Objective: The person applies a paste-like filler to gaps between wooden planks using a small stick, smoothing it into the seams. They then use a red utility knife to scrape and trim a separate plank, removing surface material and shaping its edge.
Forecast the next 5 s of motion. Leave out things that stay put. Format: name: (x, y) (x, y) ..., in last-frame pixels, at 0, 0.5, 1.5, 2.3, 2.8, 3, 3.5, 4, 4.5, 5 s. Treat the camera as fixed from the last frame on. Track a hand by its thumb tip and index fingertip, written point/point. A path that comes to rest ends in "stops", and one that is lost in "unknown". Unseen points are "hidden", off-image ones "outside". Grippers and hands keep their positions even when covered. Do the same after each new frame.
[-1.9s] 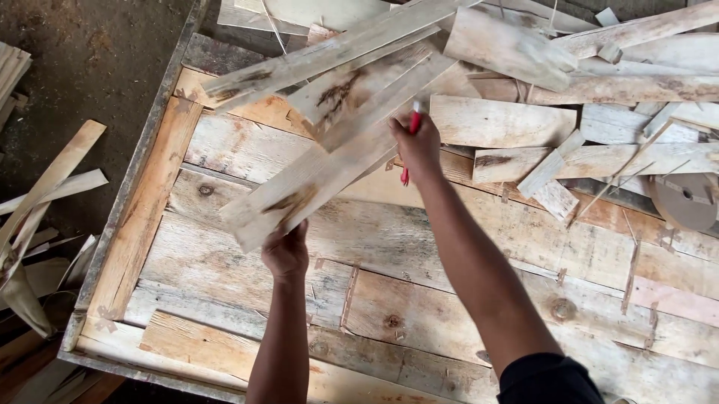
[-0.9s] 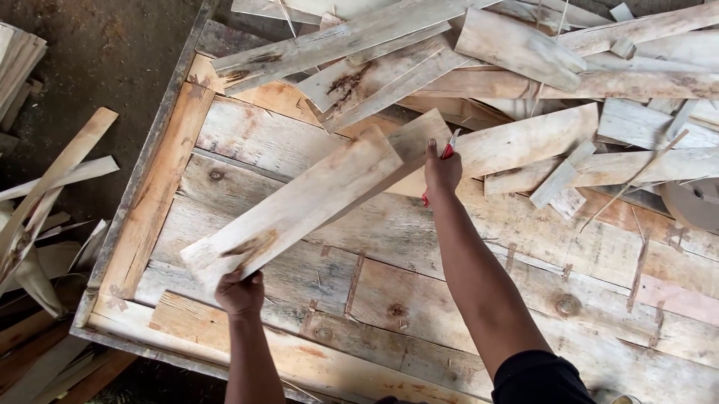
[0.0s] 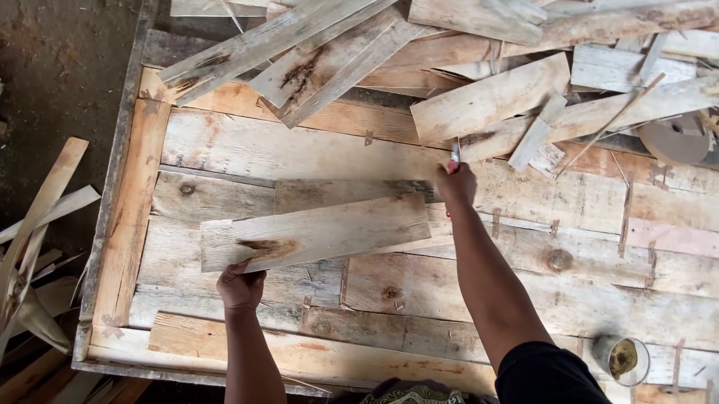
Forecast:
red utility knife: (454, 165) (415, 202) (483, 267) outside outside outside outside outside outside outside
pair of long pale wooden planks: (320, 233) (341, 283) (327, 257) (418, 237) (535, 227) (576, 219) (649, 217) (624, 201) stops
wide plank with a moldy end: (354, 194) (352, 210) (415, 204) outside outside outside outside outside outside outside
left hand: (243, 268)/(248, 255) (250, 269)/(253, 263) (250, 265)/(264, 245) (361, 306)/(371, 279) (494, 301)/(510, 279) (550, 288)/(561, 274) (654, 265)/(655, 254) (664, 266)/(623, 269) outside outside
right hand: (437, 165)/(450, 170) (406, 216)/(414, 180) (469, 245)/(475, 249) (672, 398)/(662, 396) outside outside outside outside outside outside

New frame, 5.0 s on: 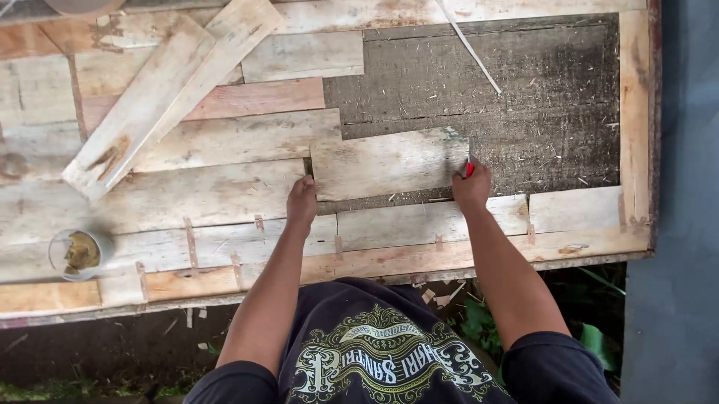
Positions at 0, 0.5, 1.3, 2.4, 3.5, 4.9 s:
red utility knife: (469, 169) (484, 188) (511, 190) (462, 155) (472, 211) (464, 171)
wide plank with a moldy end: (389, 164) (403, 168) (420, 168) stops
left hand: (309, 182)/(309, 176) (332, 181)/(326, 176) (460, 181)/(457, 143) (458, 195)/(453, 150) stops
right hand: (453, 175)/(470, 161) (469, 180)/(482, 171) (493, 178)/(502, 182) (461, 161)/(463, 167) (472, 220)/(473, 225) (462, 178)/(464, 185)

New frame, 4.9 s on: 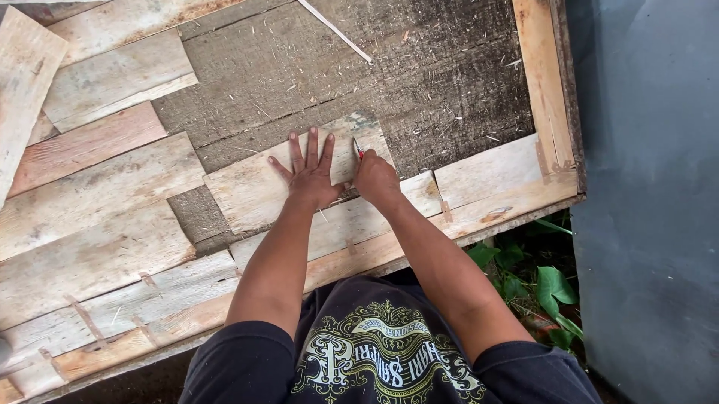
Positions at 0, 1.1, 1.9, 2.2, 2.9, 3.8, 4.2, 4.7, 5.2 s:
red utility knife: (359, 153) (363, 139) (354, 132) (355, 137) (366, 168) (370, 159) (354, 131) (354, 132) (358, 143)
right hand: (358, 163)/(366, 167) (363, 147)/(368, 150) (355, 138)/(363, 142) (355, 149)/(363, 150) (366, 179)/(372, 182) (370, 169)/(375, 175) (356, 140)/(363, 145) (355, 140)/(362, 145) (357, 151)/(366, 156)

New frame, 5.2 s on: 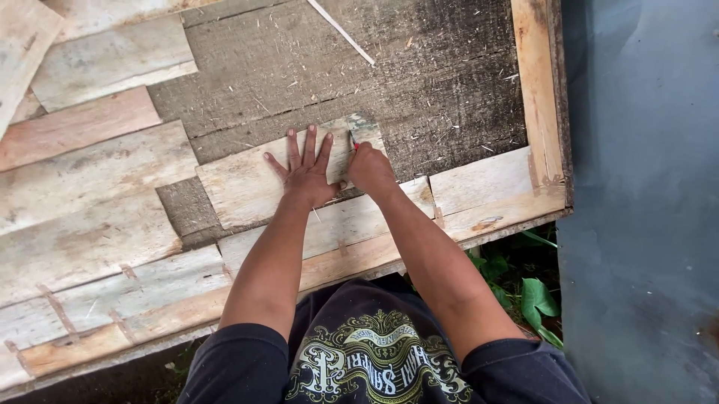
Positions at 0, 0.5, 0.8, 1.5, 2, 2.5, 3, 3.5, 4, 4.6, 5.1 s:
red utility knife: (354, 145) (361, 168) (362, 169) (361, 173) (368, 174) (362, 182) (365, 191) (364, 191) (374, 193) (368, 200) (386, 157)
left hand: (344, 186)/(328, 137) (343, 186)/(328, 137) (343, 185)/(328, 137) (344, 187)/(328, 141) (348, 175)/(331, 137) (353, 167)/(330, 130) (351, 168)/(330, 131) (357, 187)/(330, 130) stops
right hand: (352, 152)/(361, 158) (359, 178)/(368, 183) (360, 180)/(368, 186) (360, 186)/(366, 190) (364, 187)/(367, 194) (363, 192)/(368, 198) (362, 202)/(368, 208) (364, 204)/(368, 209) (373, 202)/(377, 208) (367, 210)/(372, 214) (369, 165)/(386, 159)

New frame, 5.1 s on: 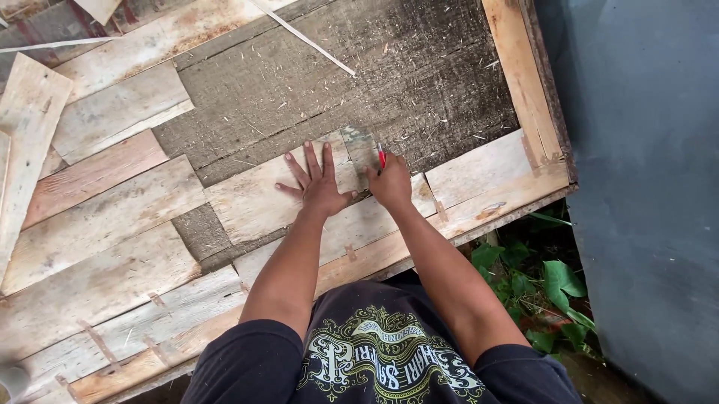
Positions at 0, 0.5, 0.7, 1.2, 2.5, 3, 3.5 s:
red utility knife: (382, 160) (411, 178) (447, 233) (436, 255) (326, 203) (353, 193) (368, 173)
wide plank with a moldy end: (281, 187) (281, 187) (281, 187) (282, 193) (218, 129) (242, 172) (257, 176)
small moldy wood offcut: (361, 154) (396, 163) (457, 203) (502, 326) hidden hidden hidden
left hand: (357, 194)/(324, 145) (355, 194)/(326, 145) (354, 194)/(345, 153) (299, 196)/(295, 182) (235, 151)/(243, 144) (262, 140)/(260, 120) (318, 178)/(308, 134)
right hand: (367, 170)/(382, 163) (391, 175)/(399, 180) (445, 208)/(449, 217) (446, 229)/(446, 233) (312, 185)/(319, 186) (351, 164)/(350, 173) (355, 167)/(359, 168)

